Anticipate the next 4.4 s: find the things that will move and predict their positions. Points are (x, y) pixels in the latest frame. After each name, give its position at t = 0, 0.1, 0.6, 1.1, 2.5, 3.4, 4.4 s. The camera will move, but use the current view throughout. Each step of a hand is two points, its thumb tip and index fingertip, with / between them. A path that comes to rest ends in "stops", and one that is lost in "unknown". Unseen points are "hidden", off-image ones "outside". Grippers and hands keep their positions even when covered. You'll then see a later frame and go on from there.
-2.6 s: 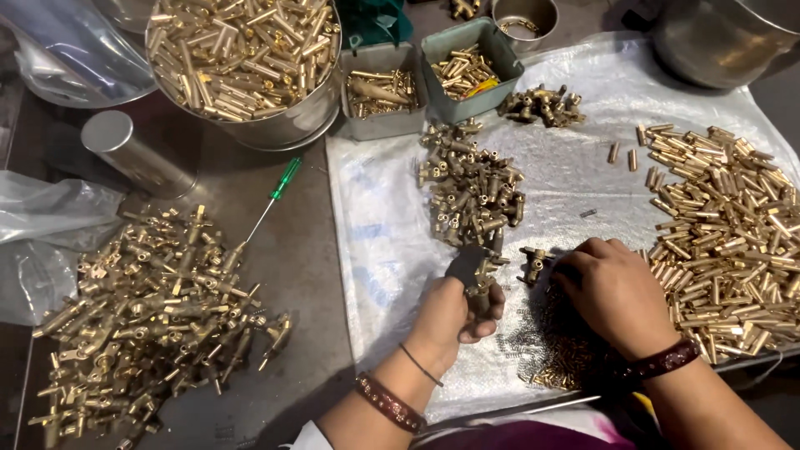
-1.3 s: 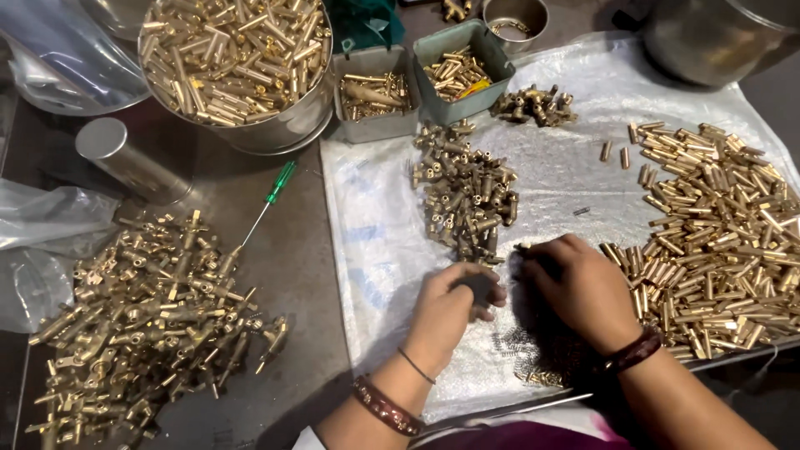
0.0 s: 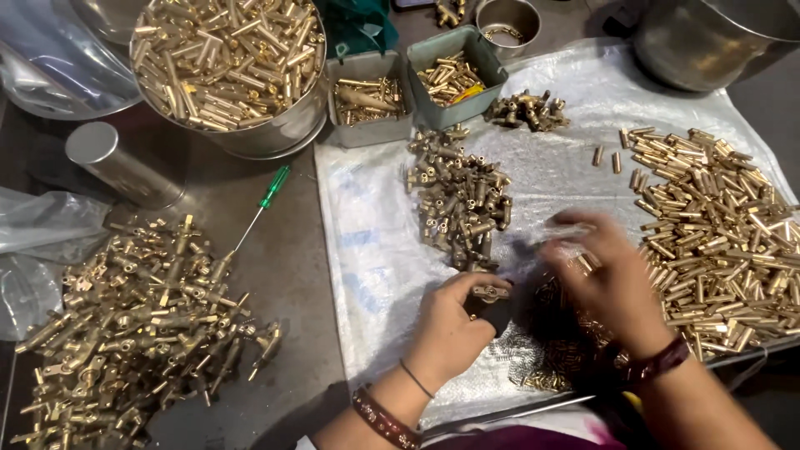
brass valve fitting: (488, 295) (485, 292) (489, 296) (495, 303) (493, 325) (471, 305) (473, 306)
left hand: (494, 315)/(504, 287) (500, 310)/(508, 287) (504, 311)/(512, 288) (511, 319)/(519, 304) (505, 314)/(515, 325) (477, 268)/(492, 303) (464, 278)/(485, 289)
right hand: (552, 253)/(554, 238) (599, 234)/(609, 221) (604, 241)/(609, 231) (602, 244)/(607, 232) (548, 281)/(539, 264) (557, 269)/(564, 259) (494, 303)/(493, 285)

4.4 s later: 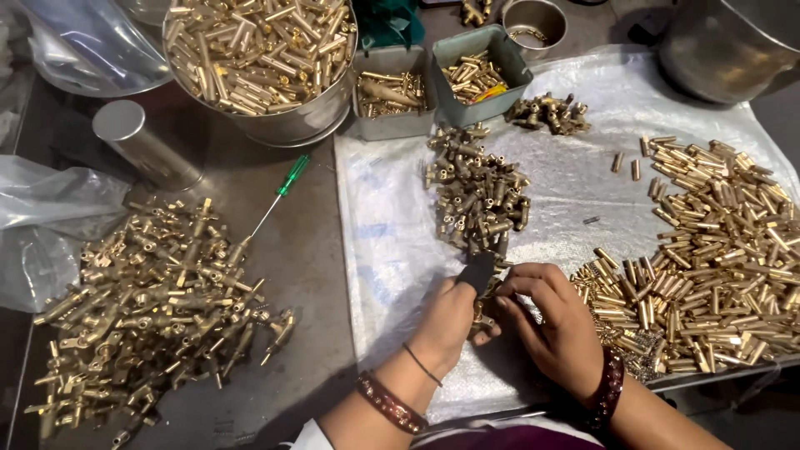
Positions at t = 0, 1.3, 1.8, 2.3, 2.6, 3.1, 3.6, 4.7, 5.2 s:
brass valve fitting: (484, 306) (478, 283) (492, 300) (494, 292) (498, 298) (503, 303) (496, 338) (482, 320) (480, 320)
left hand: (476, 278)/(497, 290) (489, 302)/(498, 268) (501, 316)/(512, 284) (515, 304)/(521, 287) (514, 309)/(521, 298) (512, 322)/(519, 303) (520, 315)/(526, 323) (493, 280)/(505, 299) (486, 269)/(503, 295)
right hand: (507, 304)/(507, 286) (533, 294)/(529, 274) (527, 292)/(525, 275) (594, 256)/(603, 244) (598, 249)/(611, 241) (539, 288)/(527, 281) (532, 312)/(524, 296) (559, 284)/(571, 274) (524, 306)/(520, 289)

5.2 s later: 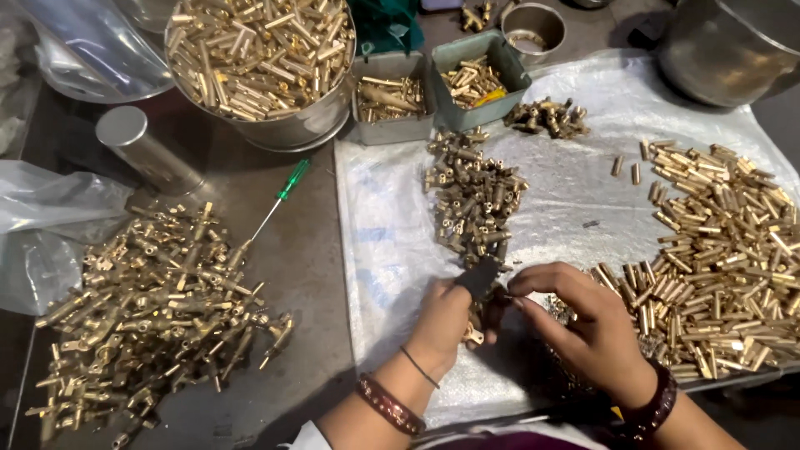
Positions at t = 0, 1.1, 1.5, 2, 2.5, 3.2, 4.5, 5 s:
brass valve fitting: (476, 323) (475, 323) (478, 321) (487, 331) (494, 347) (491, 345) (481, 334) (480, 330)
left hand: (482, 271)/(499, 297) (475, 282)/(496, 293) (475, 288)/(495, 292) (491, 301)/(511, 302) (512, 319)/(522, 332) (508, 312)/(519, 321) (486, 303)/(506, 279) (493, 299)/(504, 286)
right hand: (519, 307)/(515, 291) (503, 306)/(502, 296) (499, 304)/(500, 292) (517, 263)/(516, 240) (491, 270)/(475, 233) (500, 295)/(481, 256) (597, 259)/(596, 243) (600, 279)/(595, 259)

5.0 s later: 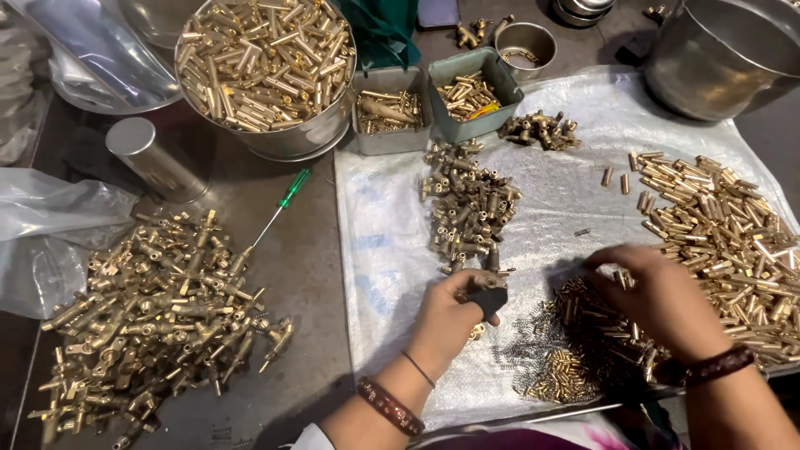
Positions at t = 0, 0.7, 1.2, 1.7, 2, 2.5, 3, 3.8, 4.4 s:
brass valve fitting: (482, 283) (499, 307) (492, 301) (493, 295) (483, 276) (478, 278) (477, 289) (511, 310) (496, 286)
left hand: (491, 299)/(501, 286) (505, 327)/(512, 303) (504, 315)/(509, 290) (502, 307)/(512, 293) (489, 300)/(498, 278) (487, 298)/(495, 280) (485, 304)/(500, 284) (506, 330)/(524, 306) (498, 313)/(505, 287)
right hand: (595, 279)/(590, 259) (563, 256)/(555, 242) (556, 263)/(550, 249) (560, 309)/(557, 269) (573, 368)/(557, 353) (630, 269)/(611, 254) (557, 345)/(549, 320) (549, 227)/(546, 217) (575, 271)/(570, 252)

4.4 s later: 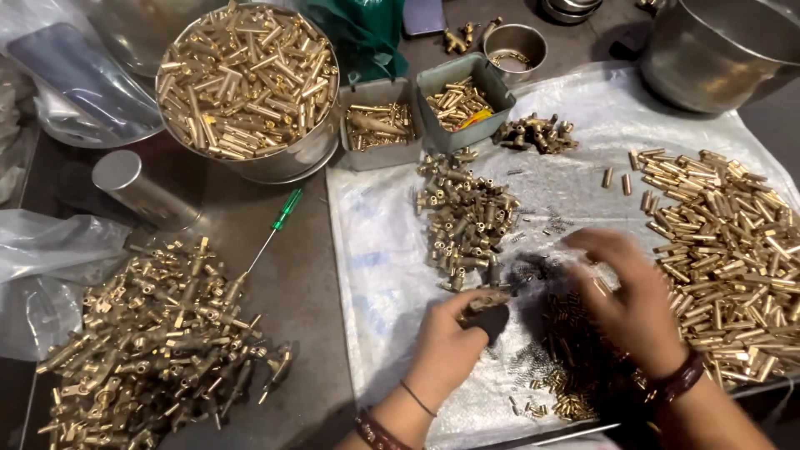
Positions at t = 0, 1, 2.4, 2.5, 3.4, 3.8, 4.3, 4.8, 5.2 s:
brass valve fitting: (490, 300) (498, 328) (471, 314) (471, 313) (492, 332) hidden hidden hidden hidden
brass valve fitting: (494, 274) (494, 274) (494, 274) (494, 274) (494, 274) (494, 274) (477, 297) (457, 323) (456, 372)
left hand: (493, 328)/(499, 300) (500, 346)/(508, 309) (466, 280)/(487, 307) (463, 278)/(486, 308) (489, 312)/(505, 321) (175, 315)/(137, 288) (478, 277)/(481, 267) (465, 343)/(462, 307) (458, 390)/(464, 362)
right hand: (567, 282)/(560, 263) (536, 312)/(522, 297) (524, 301)/(520, 286) (524, 302)/(524, 287) (509, 348)/(515, 332) (591, 339)/(592, 325) (583, 339)/(586, 323) (506, 306)/(498, 292) (500, 316)/(497, 303)

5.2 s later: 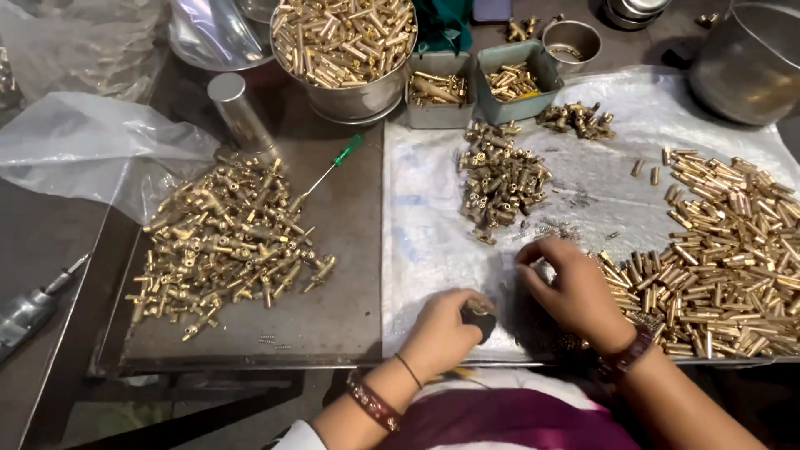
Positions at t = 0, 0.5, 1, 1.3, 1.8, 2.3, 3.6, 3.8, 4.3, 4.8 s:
brass valve fitting: (478, 309) (491, 289) (468, 213) (515, 283) (527, 290) (527, 319) (484, 277) (479, 279) (478, 287) hidden
left hand: (475, 326)/(485, 305) (493, 314)/(508, 290) (469, 237)/(488, 216) (518, 296)/(532, 277) (534, 307)/(533, 299) (538, 311)/(541, 322) (487, 251)/(497, 282) (476, 260)/(489, 283) (475, 264)/(487, 275) (492, 266)/(495, 293)
right hand: (524, 271)/(524, 261) (546, 278)/(543, 261) (593, 291)/(599, 278) (585, 274)/(590, 259) (548, 278)/(543, 274) (547, 302)/(551, 283) (553, 288)/(555, 275) (525, 266)/(522, 258) (492, 271)/(492, 259) (506, 249)/(507, 240)

